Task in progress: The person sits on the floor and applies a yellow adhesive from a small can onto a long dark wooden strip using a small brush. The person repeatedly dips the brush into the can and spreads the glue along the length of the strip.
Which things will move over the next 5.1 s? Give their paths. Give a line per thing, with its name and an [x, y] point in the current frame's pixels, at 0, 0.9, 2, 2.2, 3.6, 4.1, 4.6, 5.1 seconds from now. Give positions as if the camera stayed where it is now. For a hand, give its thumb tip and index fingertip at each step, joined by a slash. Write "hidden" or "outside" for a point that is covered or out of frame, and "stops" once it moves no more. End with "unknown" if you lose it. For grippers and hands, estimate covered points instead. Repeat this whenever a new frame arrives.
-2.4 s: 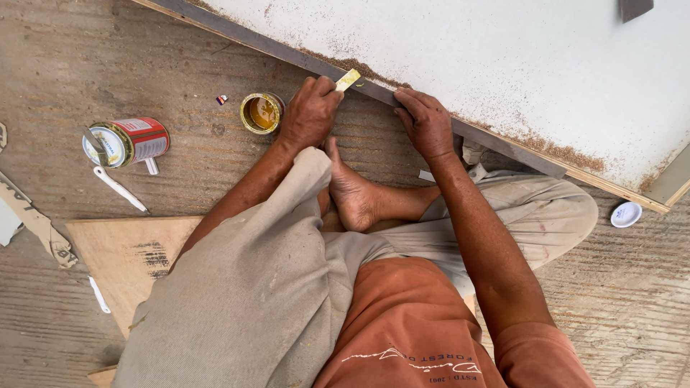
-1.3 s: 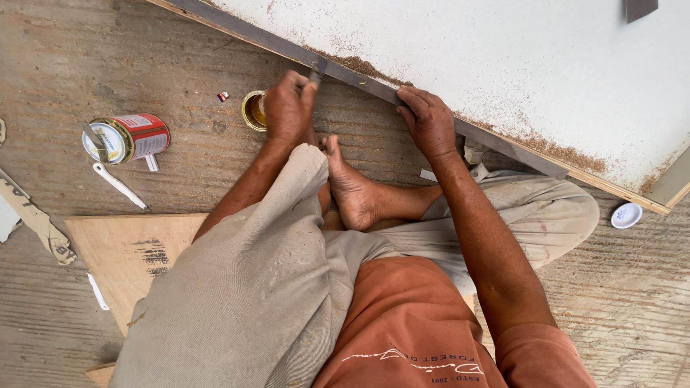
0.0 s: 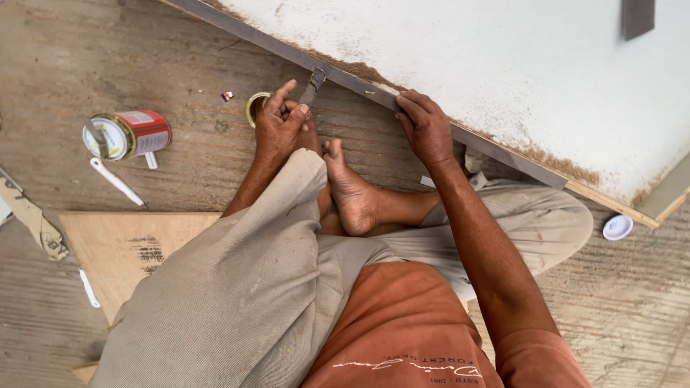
small flat glue spreader: [310, 88] [257, 108] [286, 118] [271, 116] [318, 109] [318, 113] [322, 94] [348, 89]
small open can of yellow glue: [258, 109] [258, 109] [283, 112] [270, 105] [333, 103] [325, 114] stops
left hand: [306, 107]/[295, 85] [257, 124]/[245, 110] [282, 119]/[282, 116] [271, 117]/[268, 114] [313, 112]/[309, 109] [296, 116]/[294, 108] [306, 103]/[304, 97] [337, 104]/[336, 98]
right hand: [398, 114]/[399, 99] [351, 95]/[354, 66] [408, 113]/[415, 92] [408, 113]/[416, 91] [403, 110]/[409, 90] [400, 111]/[407, 89] stops

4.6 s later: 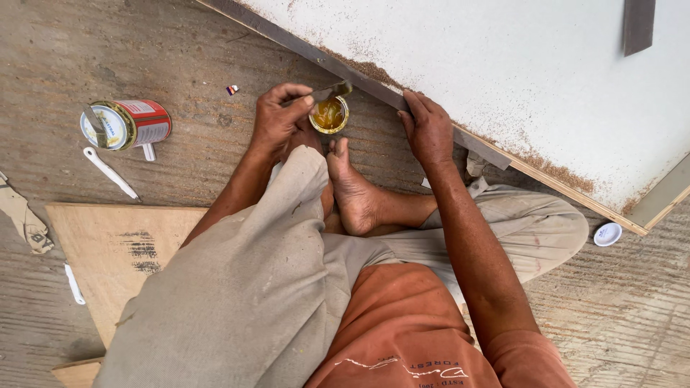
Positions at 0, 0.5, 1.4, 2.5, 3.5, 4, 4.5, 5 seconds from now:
small flat glue spreader: [327, 93] [352, 89] [318, 76] [283, 54] [309, 70] [304, 67] [297, 57] [294, 54]
long dark wooden strip: [363, 82] [362, 80] [359, 79] [359, 78] [355, 76] [356, 76] [355, 77] [350, 74]
left hand: [309, 101]/[308, 95] [341, 103]/[340, 97] [307, 95]/[305, 85] [269, 70]/[267, 61] [299, 77]/[298, 72] [297, 79]/[295, 69] [295, 71]/[291, 61] [292, 70]/[289, 59]
right hand: [399, 113]/[407, 92] [397, 113]/[405, 91] [400, 114]/[407, 93] [400, 114]/[408, 93] [384, 104]/[391, 82] stops

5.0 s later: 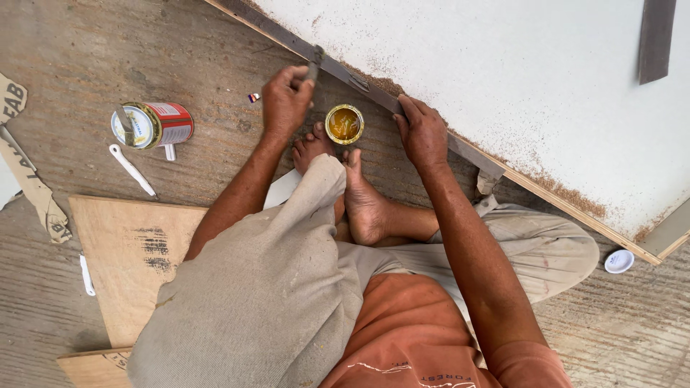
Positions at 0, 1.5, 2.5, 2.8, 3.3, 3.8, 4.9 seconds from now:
small flat glue spreader: [314, 66] [293, 56] [346, 93] [343, 98] [356, 98] [330, 80] [322, 73]
long dark wooden strip: [367, 87] [363, 86] [360, 86] [360, 87] [360, 88] [364, 90] [336, 71]
left hand: [311, 81]/[309, 70] [291, 69]/[288, 59] [336, 106]/[336, 96] [334, 107]/[333, 97] [344, 110]/[343, 100] [323, 95]/[320, 83] [316, 89]/[314, 80]
right hand: [394, 117]/[402, 97] [395, 118]/[403, 98] [389, 117]/[398, 97] [389, 117]/[398, 97] [388, 118]/[398, 96] [426, 138]/[439, 118] [391, 120]/[402, 99]

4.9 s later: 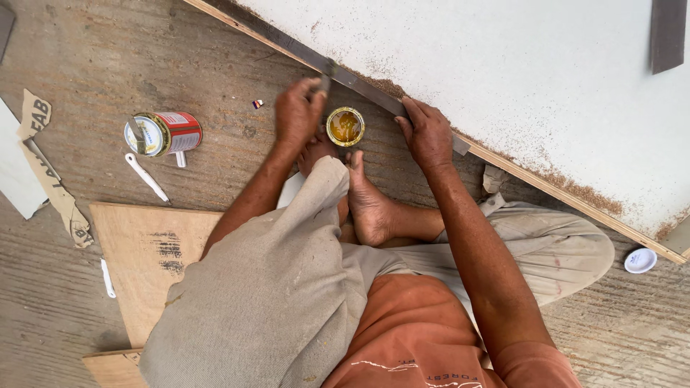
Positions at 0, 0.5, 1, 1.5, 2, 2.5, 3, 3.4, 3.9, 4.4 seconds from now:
small flat glue spreader: [326, 78] [337, 89] [345, 92] [337, 85] [350, 98] [366, 103] [346, 92] [365, 107] [324, 78] [380, 111]
long dark wooden strip: [340, 74] [343, 77] [339, 73] [338, 73] [338, 74] [335, 72] [326, 67] [328, 70] [331, 72] [333, 72]
left hand: [321, 93]/[319, 85] [334, 103]/[332, 94] [341, 101]/[339, 94] [335, 98]/[333, 90] [347, 108]/[345, 101] [356, 115]/[353, 107] [342, 101]/[339, 93] [356, 117]/[355, 107] [323, 96]/[312, 80] [371, 124]/[368, 117]
right hand: [396, 121]/[406, 99] [395, 120]/[405, 99] [394, 118]/[405, 98] [394, 117]/[404, 97] [393, 118]/[404, 98] [392, 120]/[403, 99] [391, 119]/[402, 99] [391, 121]/[402, 100] [390, 124]/[407, 85] [398, 123]/[411, 79]

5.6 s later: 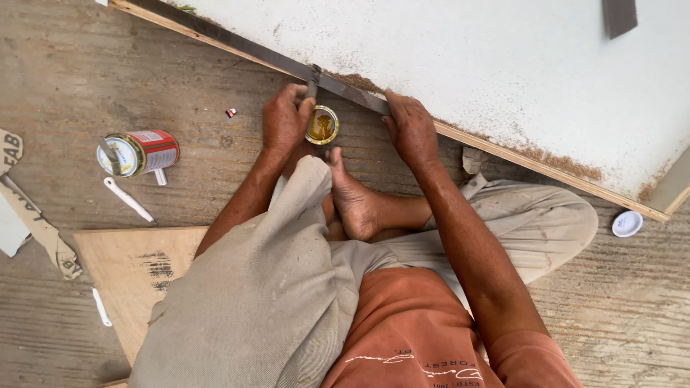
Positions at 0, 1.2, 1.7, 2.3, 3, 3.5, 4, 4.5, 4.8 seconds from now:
small flat glue spreader: [313, 84] [313, 90] [296, 112] [308, 119] [320, 127] [306, 130] [315, 134] [316, 127] [346, 106]
long dark wooden strip: [280, 61] [273, 61] [279, 64] [299, 72] [302, 72] [294, 69] stops
left hand: [311, 99]/[307, 94] [314, 108]/[311, 103] [288, 123]/[289, 103] [323, 133]/[321, 128] [309, 130]/[311, 127] [289, 134]/[288, 123] [300, 135]/[300, 131] [301, 128]/[302, 125] [329, 112]/[328, 107]
right hand: [384, 120]/[389, 92] [370, 116]/[377, 84] [378, 117]/[376, 88] [384, 119]/[382, 98] [384, 118]/[383, 97] [382, 118]/[385, 97] [382, 118]/[385, 98] [383, 119]/[388, 92] [383, 120]/[389, 93]

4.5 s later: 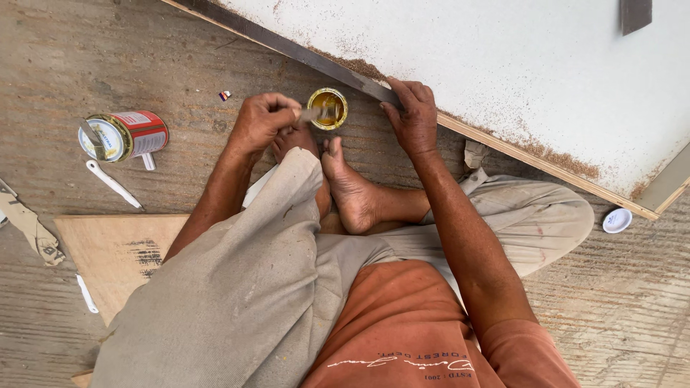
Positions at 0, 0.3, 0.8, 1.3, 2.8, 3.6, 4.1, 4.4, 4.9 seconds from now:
small flat glue spreader: [314, 113] [346, 91] [356, 94] [334, 85] [304, 75] [370, 109] [373, 113] [354, 100] [370, 116]
long dark wooden strip: [294, 51] [292, 49] [288, 48] [279, 44] [292, 50] [325, 68] [330, 69] [325, 69] [322, 72]
left hand: [298, 114]/[299, 111] [328, 97]/[327, 92] [341, 113]/[342, 104] [318, 100]/[320, 91] [298, 94]/[294, 76] [360, 122]/[355, 112] [366, 127]/[360, 116] [353, 117]/[347, 107] [360, 128]/[355, 118]
right hand: [383, 107]/[390, 79] [383, 108]/[390, 80] [387, 110]/[394, 79] [385, 109]/[393, 80] [392, 103]/[393, 84] [414, 113]/[411, 93] [409, 114]/[412, 89] [405, 114]/[409, 88] [398, 118]/[403, 90]

